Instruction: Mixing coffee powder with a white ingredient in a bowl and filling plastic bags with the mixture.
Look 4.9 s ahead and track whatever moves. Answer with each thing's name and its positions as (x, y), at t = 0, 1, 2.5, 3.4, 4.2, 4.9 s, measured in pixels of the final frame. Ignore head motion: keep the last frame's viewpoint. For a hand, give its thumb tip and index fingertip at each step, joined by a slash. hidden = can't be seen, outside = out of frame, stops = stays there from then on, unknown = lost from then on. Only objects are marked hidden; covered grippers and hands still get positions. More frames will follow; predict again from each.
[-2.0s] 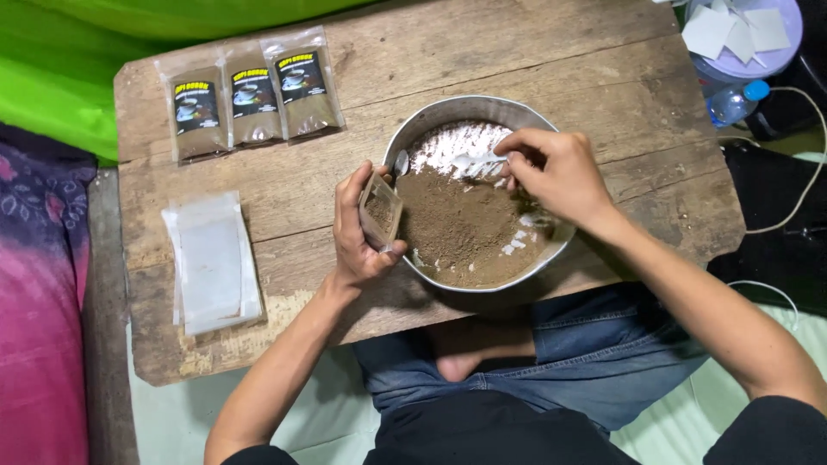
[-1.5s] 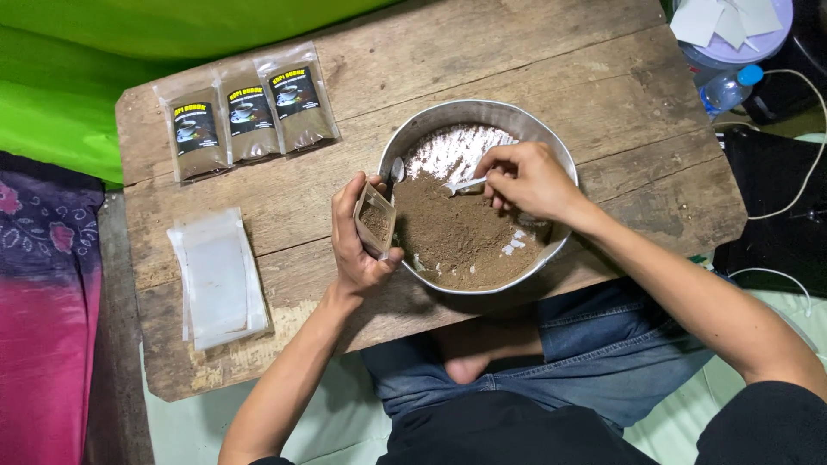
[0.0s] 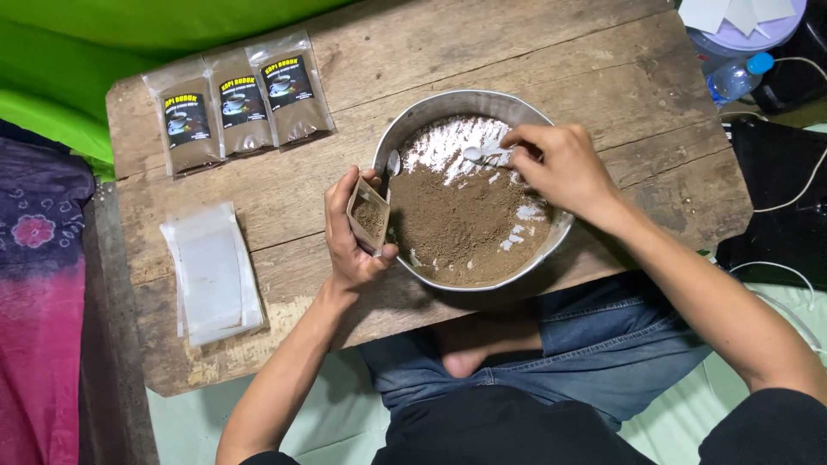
white plastic spoon: (495, 152) (490, 161) (484, 186) (455, 184) (476, 166) (473, 171)
right hand: (519, 154)/(503, 150) (515, 152)/(495, 147) (508, 179)/(493, 180) (494, 172)/(477, 164) (501, 163)/(486, 158) (501, 157)/(485, 155)

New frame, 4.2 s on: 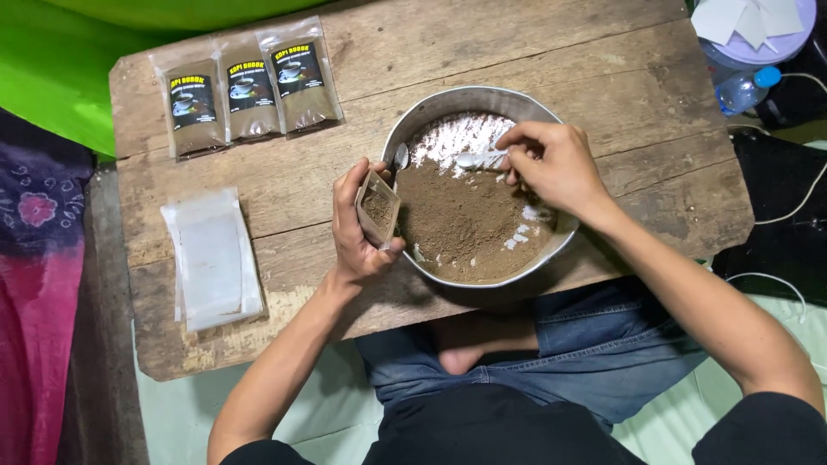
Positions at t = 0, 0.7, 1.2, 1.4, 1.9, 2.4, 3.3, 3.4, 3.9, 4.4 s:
white plastic spoon: (487, 158) (485, 161) (394, 201) (424, 197) (465, 148) (464, 157) (391, 207) (387, 204) (375, 209) (377, 206)
right hand: (513, 154)/(498, 149) (515, 148)/(498, 145) (428, 227)/(408, 209) (474, 221)/(456, 215) (488, 143)/(473, 138) (493, 148)/(480, 145) (434, 228)/(416, 211) (426, 214)/(405, 207) (391, 226)/(400, 223) (417, 365)/(399, 208)

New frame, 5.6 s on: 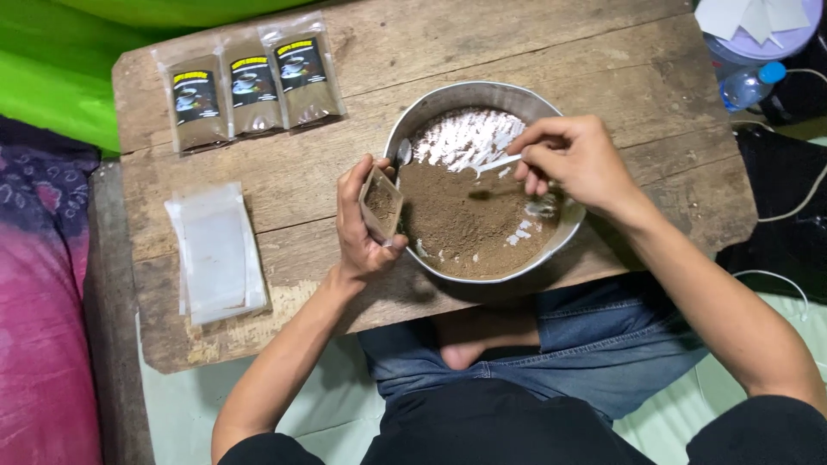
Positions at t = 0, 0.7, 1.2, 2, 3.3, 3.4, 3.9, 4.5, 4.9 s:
white plastic spoon: (500, 163) (428, 180) (506, 143) (492, 157) (502, 177) (497, 179) (507, 166) (430, 181) (528, 190)
left hand: (411, 241)/(369, 155) (415, 239)/(372, 156) (415, 240)/(374, 154) (414, 242)/(372, 157) (410, 235)/(368, 152) (414, 235)/(369, 152) (413, 240)/(372, 154) (413, 242)/(367, 157) (405, 219)/(366, 155)
right hand: (529, 152)/(513, 148) (476, 206)/(459, 184) (530, 140)/(516, 138) (523, 145)/(508, 142) (532, 173)/(519, 177) (524, 176)/(513, 176) (537, 155)/(522, 150) (472, 202)/(457, 180) (551, 180)/(545, 180)

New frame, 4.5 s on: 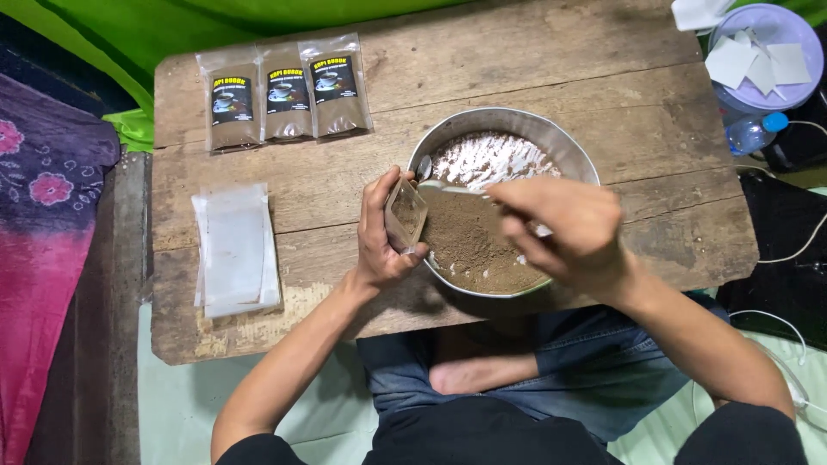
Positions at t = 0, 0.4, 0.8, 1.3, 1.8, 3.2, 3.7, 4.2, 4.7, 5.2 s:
white plastic spoon: (463, 191) (545, 211) (555, 218) hidden hidden hidden hidden hidden hidden hidden
clear plastic pouch of coffee powder: (406, 216) (405, 213) (347, 205) (503, 195) (505, 169) (487, 185) (488, 191) (485, 203) (480, 205) (478, 205)
left hand: (436, 250)/(398, 167) (429, 228)/(397, 165) (346, 221)/(333, 132) (477, 192)/(491, 137) (508, 181)/(502, 154) (489, 173)/(484, 161) (496, 174)/(490, 158) (488, 172)/(487, 163) stops
right hand: (502, 213)/(488, 192) (569, 203)/(563, 203) (573, 195)/(566, 190) (506, 242)/(501, 226) (507, 200)/(498, 195) (498, 187)/(485, 181) (501, 185)/(496, 174) (502, 174)/(497, 182) (507, 163)/(502, 170) (515, 164)/(512, 167)

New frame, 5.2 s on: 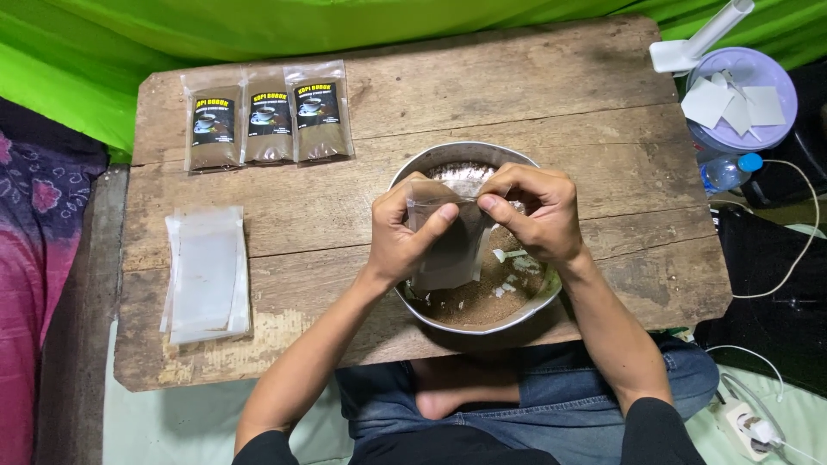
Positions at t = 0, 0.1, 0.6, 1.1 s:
clear plastic pouch of coffee powder: (447, 236) (453, 236) (476, 214) (463, 225)
left hand: (456, 206)/(456, 196) (457, 210)/(457, 193) (477, 226)/(470, 186) (470, 204)/(467, 194)
right hand: (484, 198)/(481, 200) (489, 195)/(486, 198) (511, 200)/(509, 202) (497, 203)/(494, 200)

